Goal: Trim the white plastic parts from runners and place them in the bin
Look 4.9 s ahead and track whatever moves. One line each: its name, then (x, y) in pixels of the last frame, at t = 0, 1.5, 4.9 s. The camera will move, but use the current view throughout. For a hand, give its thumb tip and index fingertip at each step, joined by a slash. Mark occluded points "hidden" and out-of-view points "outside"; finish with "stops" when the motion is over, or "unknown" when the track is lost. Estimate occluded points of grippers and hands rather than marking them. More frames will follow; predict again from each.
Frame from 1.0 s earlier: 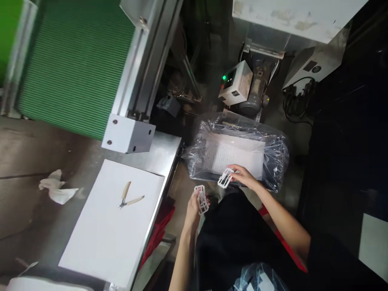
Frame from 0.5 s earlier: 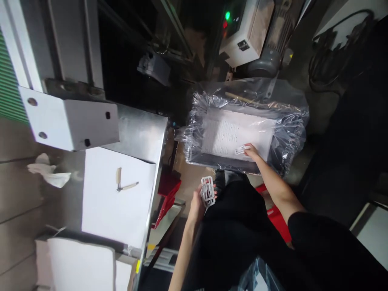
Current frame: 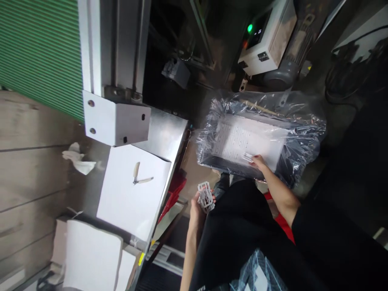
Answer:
white slotted plastic part: (249, 158) (239, 155) hidden
left hand: (199, 191)/(206, 186) (202, 186)/(210, 183) (211, 185)/(213, 184)
right hand: (251, 156)/(251, 156) (235, 156)/(235, 153) unknown

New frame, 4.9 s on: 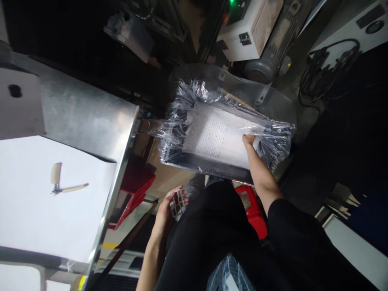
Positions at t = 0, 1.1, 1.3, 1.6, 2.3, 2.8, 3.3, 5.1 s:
white slotted plastic part: hidden (195, 191) (212, 147) (234, 139) (233, 134) hidden hidden hidden
white slotted plastic part: (178, 204) (187, 196) (183, 197) (185, 198) (186, 198) (186, 192) (200, 167) (230, 148)
left hand: (175, 192)/(181, 188) (179, 189)/(188, 189) (172, 189)/(185, 191) (181, 192)/(187, 189) (181, 193)/(187, 190) (186, 196)/(188, 188) (188, 193)/(189, 186) (186, 196)/(188, 189)

